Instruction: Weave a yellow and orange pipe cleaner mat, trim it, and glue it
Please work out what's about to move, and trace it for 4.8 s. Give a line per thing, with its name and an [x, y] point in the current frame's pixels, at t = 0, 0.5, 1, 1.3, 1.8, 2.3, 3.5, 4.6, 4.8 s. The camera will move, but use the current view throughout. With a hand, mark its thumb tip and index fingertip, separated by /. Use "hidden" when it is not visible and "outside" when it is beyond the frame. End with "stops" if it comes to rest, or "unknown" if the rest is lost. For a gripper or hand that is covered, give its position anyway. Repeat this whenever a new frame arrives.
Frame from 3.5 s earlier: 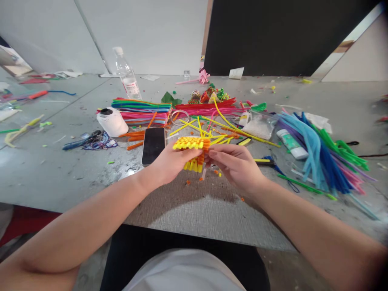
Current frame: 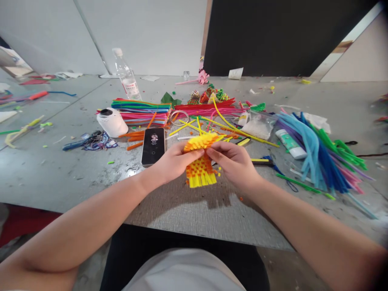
yellow and orange woven pipe cleaner mat: [199, 163] [196, 163] [202, 167] [200, 163] [194, 163] [200, 166] [191, 171] [193, 165] [192, 165]
left hand: [206, 152]/[205, 153] [206, 154]/[206, 151] [201, 158]/[202, 158] [205, 153]/[205, 152] [207, 154]/[207, 152] [201, 158]/[203, 158] [204, 161]/[200, 159] [204, 154]/[207, 150] [205, 154]/[206, 151]
right hand: [205, 151]/[205, 157] [204, 155]/[202, 159] [201, 157]/[205, 162] [204, 151]/[206, 155] [207, 153]/[204, 157] [201, 157]/[202, 157] [203, 163]/[205, 164] [207, 153]/[206, 157] [209, 151]/[207, 154]

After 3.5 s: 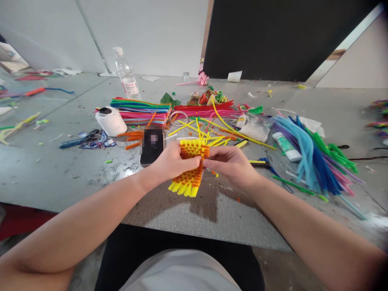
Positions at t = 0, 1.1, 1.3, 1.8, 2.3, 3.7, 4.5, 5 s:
yellow and orange woven pipe cleaner mat: [190, 171] [192, 165] [191, 165] [194, 168] [199, 167] [191, 168] [198, 174] [196, 170]
left hand: [203, 162]/[199, 160] [204, 154]/[206, 150] [204, 155]/[205, 152] [205, 156]/[205, 156] [207, 157]/[204, 155] [206, 154]/[200, 153] [204, 158]/[195, 161] [207, 154]/[203, 154]
right hand: [202, 163]/[204, 164] [207, 154]/[205, 157] [208, 151]/[206, 155] [202, 154]/[203, 159] [204, 155]/[205, 157] [207, 152]/[204, 161] [204, 156]/[206, 160] [210, 153]/[206, 157]

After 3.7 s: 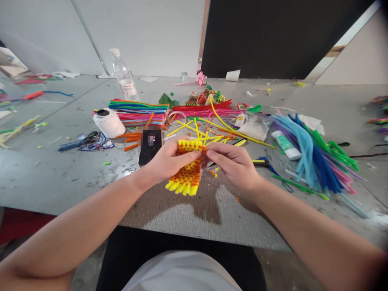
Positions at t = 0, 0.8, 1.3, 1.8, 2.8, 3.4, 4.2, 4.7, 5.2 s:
yellow and orange woven pipe cleaner mat: [189, 168] [196, 174] [193, 171] [185, 178] [193, 170] [192, 170] [187, 170] [188, 179] [189, 174]
left hand: [204, 154]/[198, 153] [201, 158]/[193, 161] [204, 154]/[201, 154] [205, 159]/[197, 162] [209, 159]/[203, 157] [209, 158]/[203, 160] [207, 164]/[200, 165] [210, 170]/[199, 171] [205, 164]/[197, 164]
right hand: [204, 152]/[202, 161] [202, 156]/[204, 160] [207, 153]/[204, 157] [207, 160]/[203, 160] [203, 153]/[203, 157] [201, 153]/[203, 152] [208, 165]/[200, 164] [202, 158]/[201, 158] [203, 159]/[199, 162]

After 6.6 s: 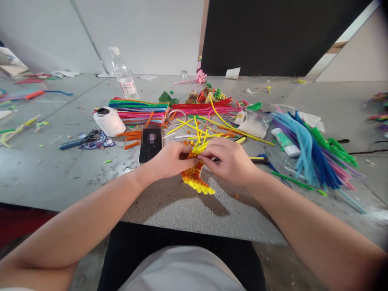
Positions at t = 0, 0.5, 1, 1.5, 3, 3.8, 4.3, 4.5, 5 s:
yellow and orange woven pipe cleaner mat: [194, 172] [199, 168] [191, 175] [201, 176] [194, 169] [200, 171] [203, 175] [199, 171] [202, 172]
left hand: [199, 163]/[185, 167] [207, 160]/[200, 164] [203, 157]/[194, 161] [206, 164]/[186, 165] [202, 156]/[198, 160] [205, 157]/[199, 165] [202, 163]/[199, 171] [203, 165]/[203, 167] [206, 164]/[200, 169]
right hand: [201, 156]/[207, 164] [205, 155]/[205, 163] [202, 155]/[203, 156] [201, 155]/[205, 158] [205, 151]/[202, 151] [202, 152]/[203, 153] [202, 157]/[202, 166] [202, 160]/[201, 169] [207, 159]/[208, 170]

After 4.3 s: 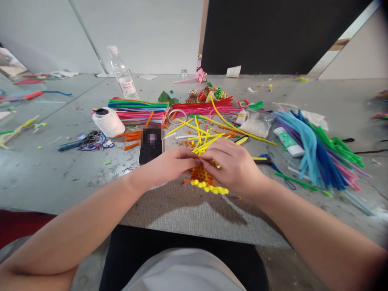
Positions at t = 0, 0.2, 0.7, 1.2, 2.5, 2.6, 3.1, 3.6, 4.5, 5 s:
yellow and orange woven pipe cleaner mat: [204, 177] [200, 173] [203, 174] [204, 180] [200, 183] [200, 185] [201, 184] [210, 158] [195, 167] [194, 170]
left hand: [204, 165]/[200, 172] [205, 166]/[205, 169] [208, 166]/[201, 171] [206, 171]/[198, 178] [198, 167]/[195, 176] [199, 167]/[198, 175] [202, 167]/[200, 174] [193, 135]/[193, 140] [206, 158]/[203, 160] [208, 162]/[204, 161]
right hand: [204, 158]/[204, 167] [204, 162]/[202, 170] [209, 161]/[210, 172] [204, 160]/[207, 165] [199, 164]/[202, 164] [200, 164]/[203, 164] [202, 163]/[202, 164] [202, 152]/[202, 150] stops

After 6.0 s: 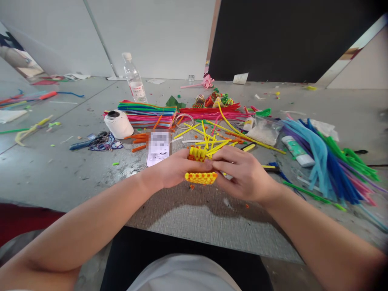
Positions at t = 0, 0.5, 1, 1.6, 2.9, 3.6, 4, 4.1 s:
left hand: [220, 168]/[216, 165] [218, 167]/[215, 162] [215, 169]/[214, 164] [221, 175]/[214, 171] [216, 171]/[211, 159] [211, 165]/[208, 160] [215, 166]/[212, 161] [215, 166]/[211, 162]
right hand: [215, 171]/[207, 175] [208, 164]/[211, 160] [210, 159]/[214, 161] [208, 161]/[211, 164] [206, 163]/[210, 165] [205, 165]/[210, 162] [208, 165]/[212, 164] [208, 166]/[213, 165]

